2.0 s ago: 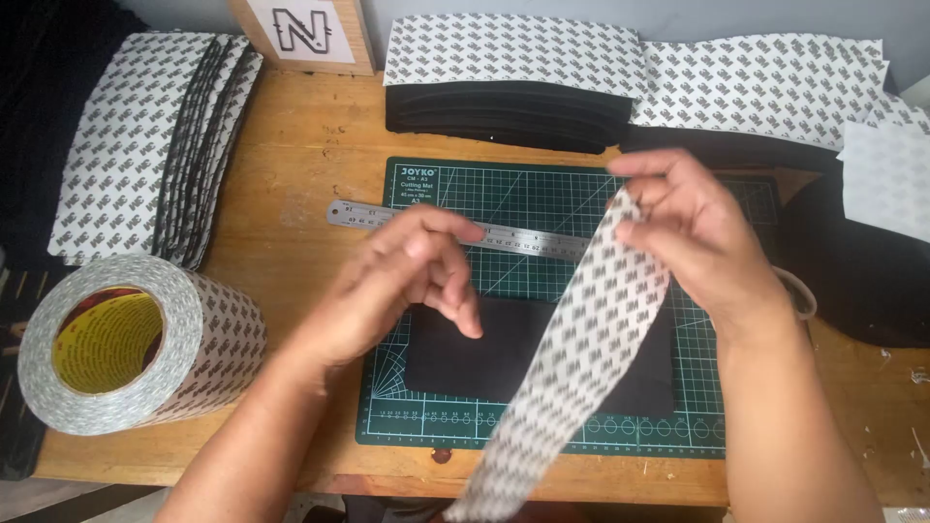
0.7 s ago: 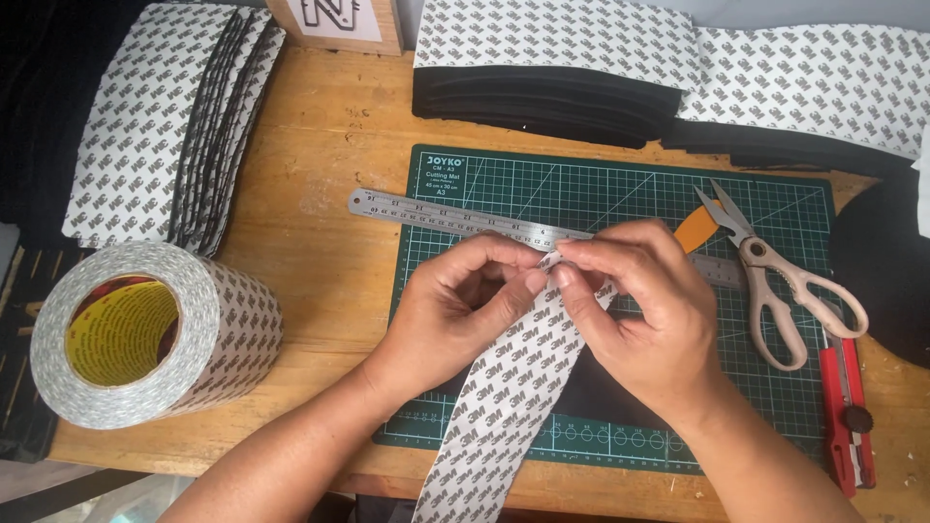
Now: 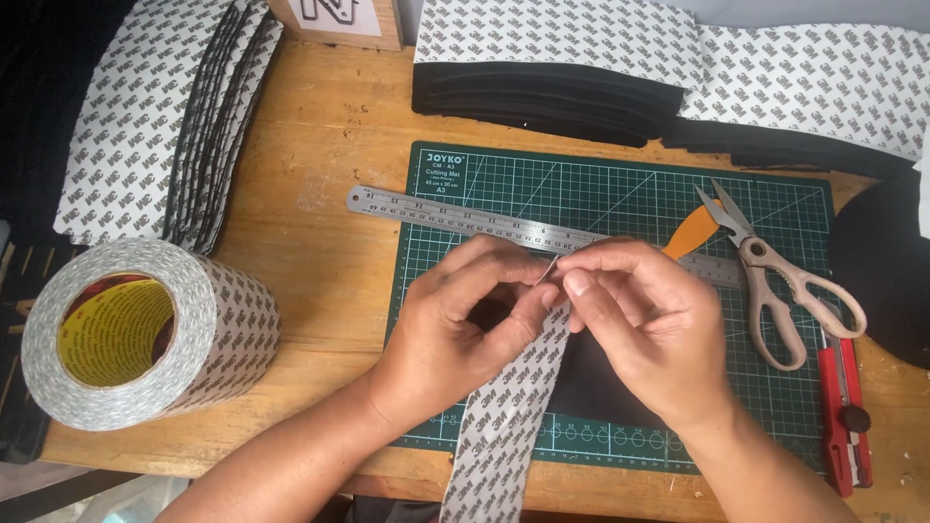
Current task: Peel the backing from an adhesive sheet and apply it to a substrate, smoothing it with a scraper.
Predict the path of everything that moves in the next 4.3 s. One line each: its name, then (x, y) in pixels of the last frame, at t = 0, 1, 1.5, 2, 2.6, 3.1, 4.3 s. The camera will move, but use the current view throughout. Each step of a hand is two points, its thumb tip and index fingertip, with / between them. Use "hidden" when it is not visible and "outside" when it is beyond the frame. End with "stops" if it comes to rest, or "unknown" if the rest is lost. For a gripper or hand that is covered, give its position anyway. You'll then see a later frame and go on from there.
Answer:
3M-printed adhesive sheet: (506, 400) (514, 406) (511, 410) (510, 411) stops
left hand: (549, 297)/(547, 275) (548, 311)/(549, 285) (555, 314)/(551, 285) (555, 319)/(554, 287) stops
right hand: (571, 290)/(567, 269) (566, 289)/(566, 280) (567, 291)/(568, 280) (571, 290)/(571, 279) (572, 295)/(573, 279) (583, 293)/(578, 280) (576, 293)/(575, 289)

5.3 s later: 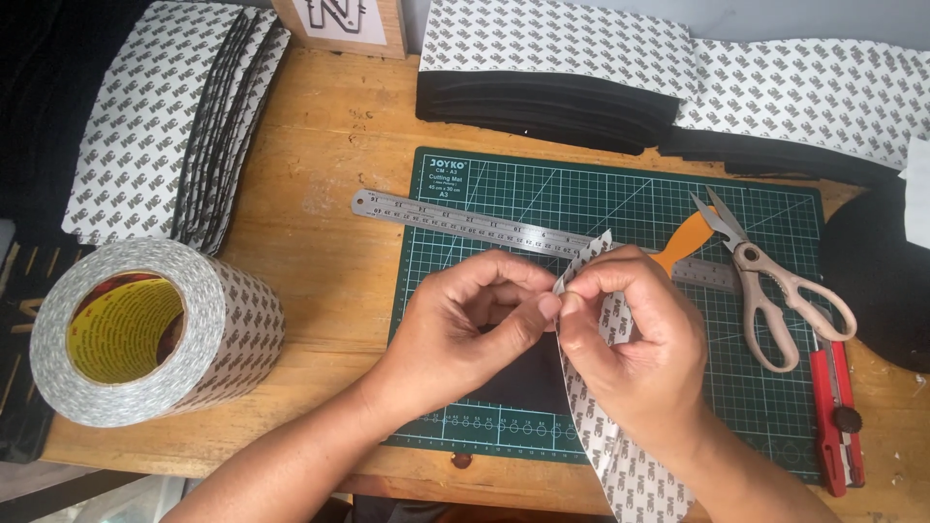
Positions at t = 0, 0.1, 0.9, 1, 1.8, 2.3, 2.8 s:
3M-printed adhesive sheet: (599, 400) (595, 400) (574, 375) (571, 376) (573, 372) (559, 361) (527, 261)
white backing liner: hidden hidden (567, 274) (568, 274) (576, 288) (591, 290) (629, 337)
left hand: (551, 314)/(552, 295) (548, 303)/(549, 296) (511, 256)/(523, 258) (502, 245)/(516, 249) (503, 242)/(512, 248) (483, 223)/(490, 230) (426, 185)/(438, 192)
right hand: (568, 297)/(576, 305) (568, 295)/(578, 301) (591, 294)/(591, 296) (599, 291)/(594, 295) (611, 319)/(582, 315) (611, 358)/(602, 332) (677, 438)/(667, 415)

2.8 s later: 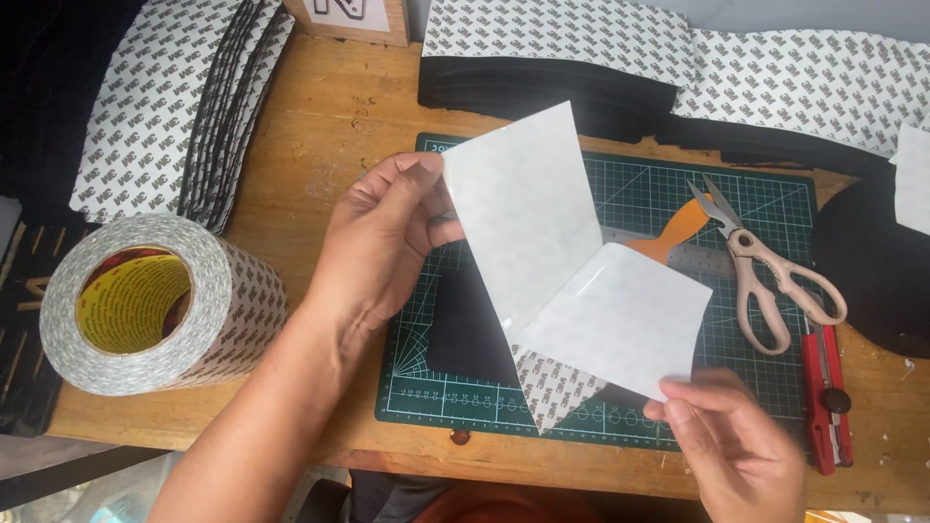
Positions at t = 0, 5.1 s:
3M-printed adhesive sheet: (526, 240) (633, 121)
white backing liner: (625, 317) outside
left hand: (428, 163)/(440, 171) (591, 84)/(600, 65)

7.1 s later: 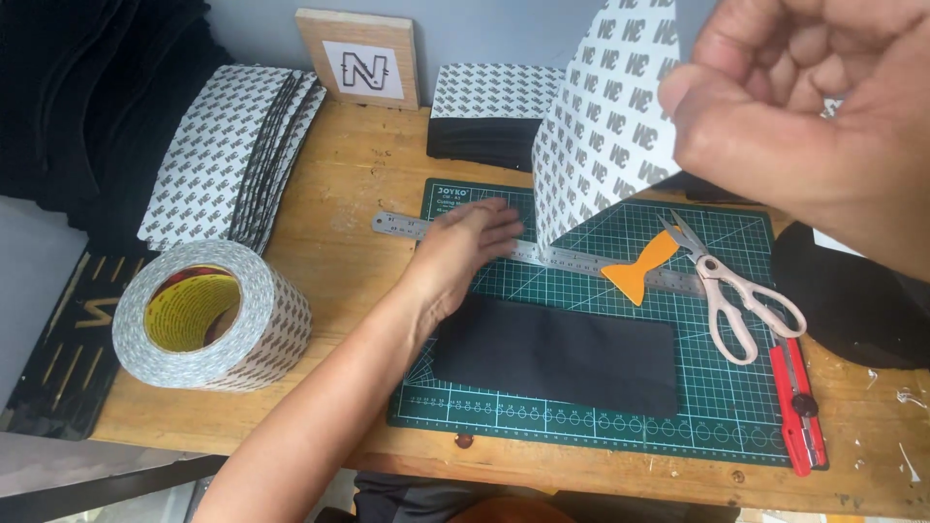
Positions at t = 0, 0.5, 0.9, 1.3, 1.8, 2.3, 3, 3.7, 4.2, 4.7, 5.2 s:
3M-printed adhesive sheet: hidden (640, 176) (627, 229) (584, 284) (553, 307) (554, 324) (547, 317) (545, 343) (547, 349) stops
left hand: (493, 206)/(512, 202) (458, 214)/(473, 223) (442, 237)/(451, 234) (425, 274)/(431, 260) (408, 311)/(411, 296) (424, 328)/(429, 316) (428, 328)/(431, 318) (425, 346)/(425, 329) (431, 351)/(434, 328) (430, 353)/(434, 327) (428, 357)/(424, 323)

